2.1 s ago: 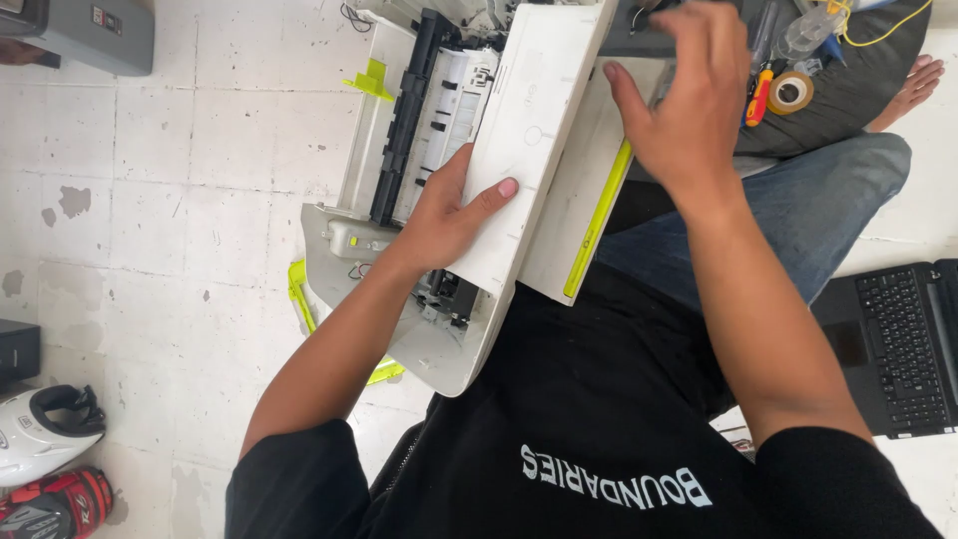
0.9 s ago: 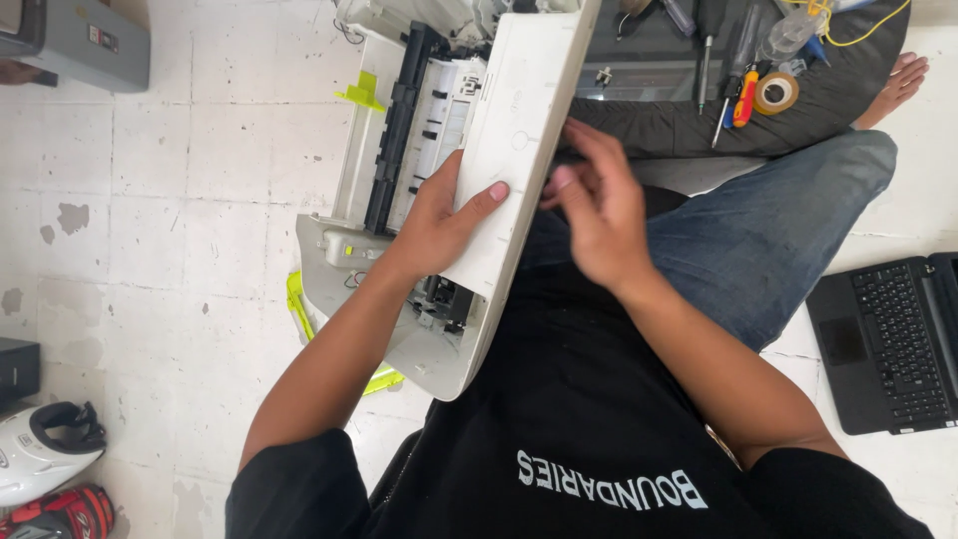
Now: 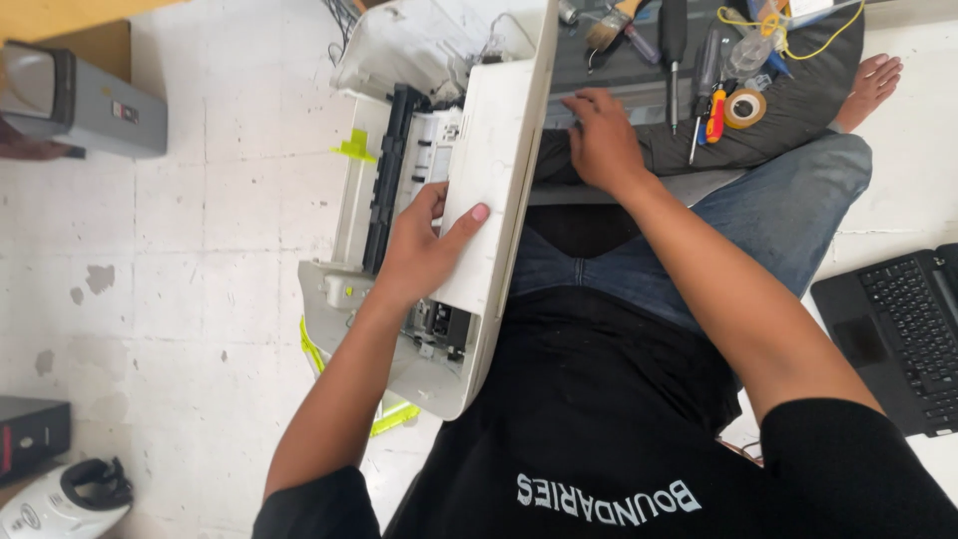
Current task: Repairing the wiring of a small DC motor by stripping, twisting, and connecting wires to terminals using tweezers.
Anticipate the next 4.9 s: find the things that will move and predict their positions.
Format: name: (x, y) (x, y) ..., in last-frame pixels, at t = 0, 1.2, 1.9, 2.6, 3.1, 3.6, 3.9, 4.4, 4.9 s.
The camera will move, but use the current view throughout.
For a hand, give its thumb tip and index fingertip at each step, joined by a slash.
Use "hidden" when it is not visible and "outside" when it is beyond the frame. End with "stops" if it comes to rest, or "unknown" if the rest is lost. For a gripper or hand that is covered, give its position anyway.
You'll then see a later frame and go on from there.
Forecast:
white printer body: (434, 202) (449, 204) (439, 118) (483, 60) (497, 37) stops
left hand: (482, 209)/(467, 187) (319, 171)/(301, 157) (338, 167)/(340, 175) (419, 114)/(414, 107) (410, 59)/(392, 38) (526, 90)/(524, 70) (514, 92)/(508, 87) (508, 99)/(507, 100) (508, 101)/(507, 105)
right hand: (574, 127)/(565, 99) (492, 269)/(525, 206) (541, 63)/(516, 50) outside (736, 97)/(749, 90) (693, 61)/(694, 49) (626, 1)/outside (590, 19)/(611, 6) outside

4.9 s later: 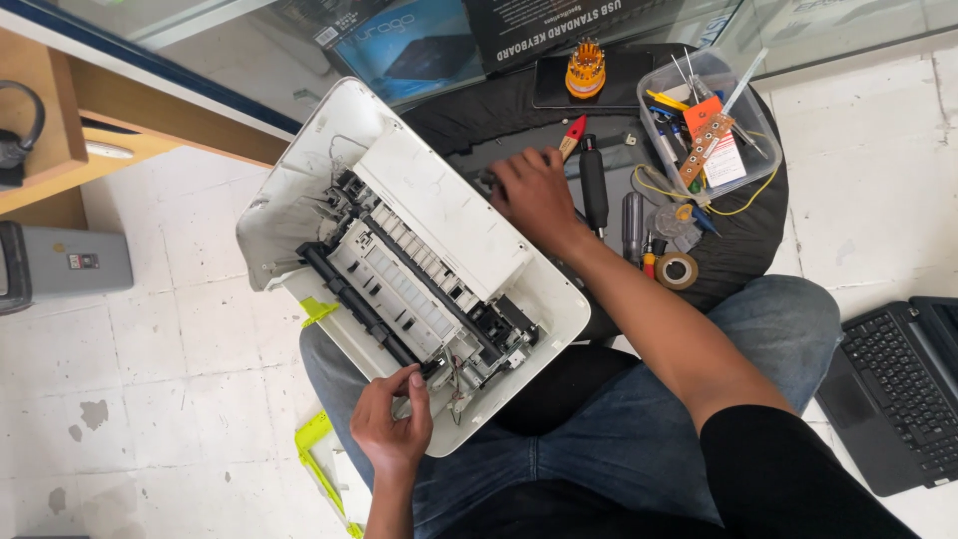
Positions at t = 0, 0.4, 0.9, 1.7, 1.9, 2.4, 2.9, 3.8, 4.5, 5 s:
small silver DC motor with wires: (485, 184) (513, 131) (446, 336) (309, 416) (290, 435) outside outside outside outside outside
left hand: (414, 376)/(416, 371) (409, 386)/(411, 378) (418, 409)/(363, 347) (312, 437)/(307, 390) (292, 459)/(293, 405) outside/(284, 516) outside outside outside outside
right hand: (498, 187)/(493, 171) (532, 131)/(525, 120) (469, 336)/(455, 291) outside/(370, 530) outside outside outside outside outside outside

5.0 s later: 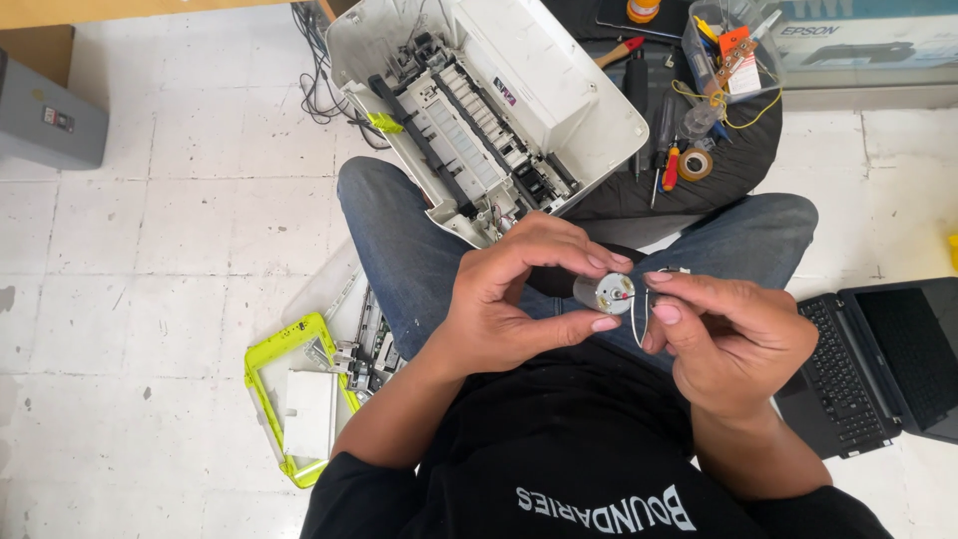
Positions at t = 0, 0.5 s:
small silver DC motor with wires: (606, 292) (586, 292)
left hand: (616, 323)/(597, 271) (596, 322)/(575, 273)

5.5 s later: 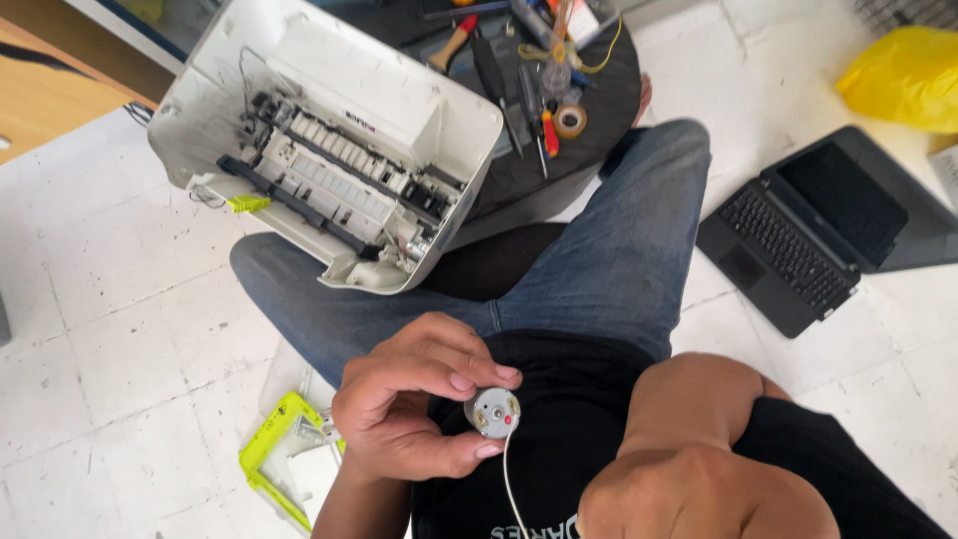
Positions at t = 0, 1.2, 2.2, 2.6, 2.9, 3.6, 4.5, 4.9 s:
small silver DC motor with wires: (494, 412) (411, 5) (430, 63) (429, 68) (429, 61) (427, 59) (425, 60) (423, 70)
orange and white small box: hidden (573, 2) (573, 2) (578, 2) outside outside (510, 22) (510, 22)
brown circuit board with ribbon cable: hidden (562, 5) (562, 5) (562, 5) (562, 5) hidden (527, 37) (531, 35)
left hand: (504, 443)/(464, 385) (431, 21)/(438, 30) (456, 54)/(447, 43) (458, 60)/(447, 52) (453, 57)/(445, 50) (454, 60)/(445, 55) (450, 60)/(442, 55) (451, 71)/(440, 69)
right hand: (925, 306)/(904, 307) outside (570, 14)/outside (578, 20)/outside outside outside (521, 46)/(534, 22) outside

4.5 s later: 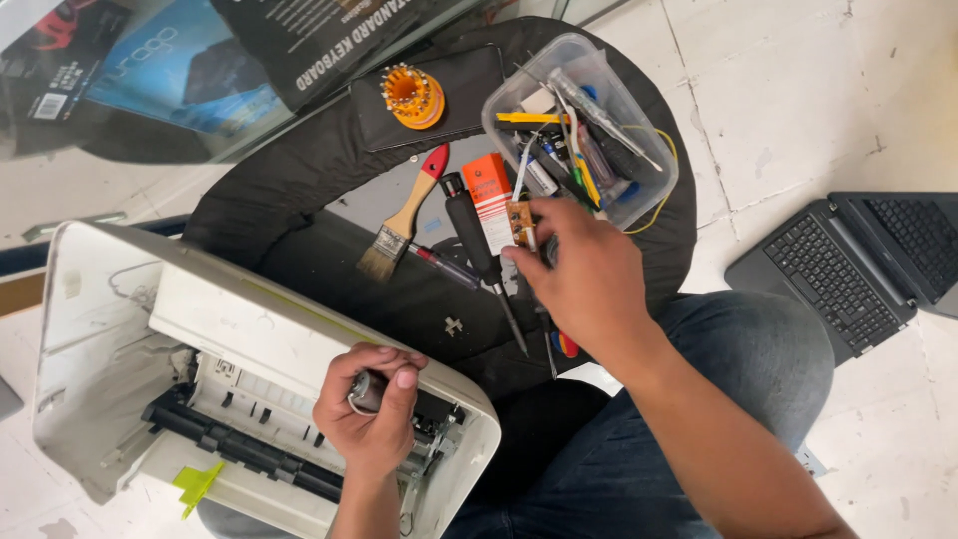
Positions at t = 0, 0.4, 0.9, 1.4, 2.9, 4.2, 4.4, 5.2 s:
black tweezers: hidden (560, 171) (575, 143) (646, 93) hidden hidden hidden hidden
small metal piece: hidden hidden hidden hidden hidden (597, 230) (600, 232) (596, 307)
right hand: (512, 253)/(530, 213) (651, 150)/(656, 139) (597, 157)/(608, 150) (692, 109)/(721, 105) (583, 216)/(596, 212) (605, 238)/(613, 221) (606, 244)/(615, 223) (601, 314)/(600, 309)

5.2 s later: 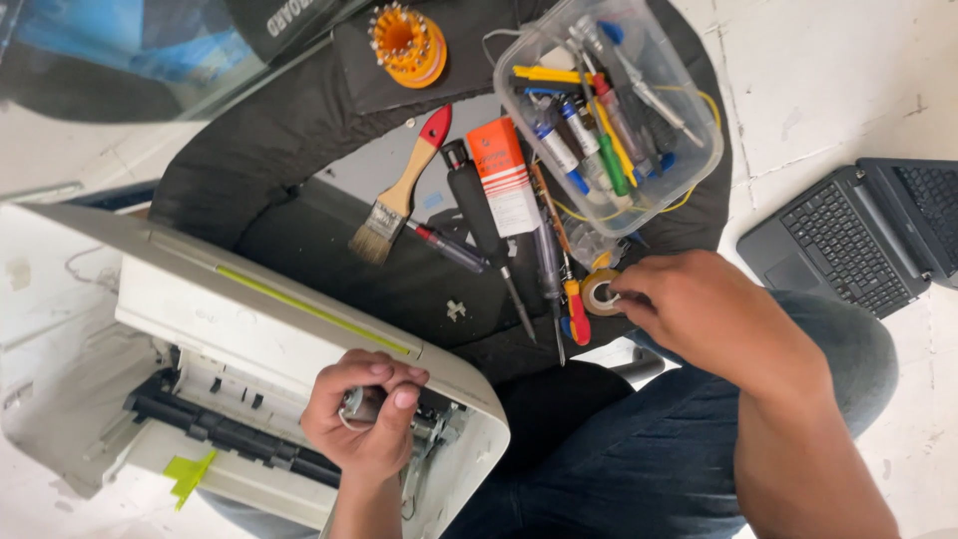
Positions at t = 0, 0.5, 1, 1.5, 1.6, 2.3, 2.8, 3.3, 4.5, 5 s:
clear plastic tool container: (608, 112) (608, 112) (608, 98) (603, 102) (602, 101) (601, 101) (601, 102) (603, 100) (607, 105) (589, 121)
yellow utility knife: (614, 142) (614, 142) (631, 154) (606, 111) (613, 144) (601, 126) (637, 118) (638, 97) (582, 166) (582, 166)
green-handled tool: (614, 165) (614, 165) (644, 138) (666, 90) (666, 86) (659, 139) stops
right hand: (617, 305)/(616, 299) (620, 163)/(642, 138) (621, 152)/(646, 106) (619, 102)/(646, 58) (630, 94)/(649, 54) (585, 159)/(659, 70) (625, 119)/(650, 70) (631, 100)/(652, 88) (658, 131)/(639, 121) (625, 145)/(631, 111)

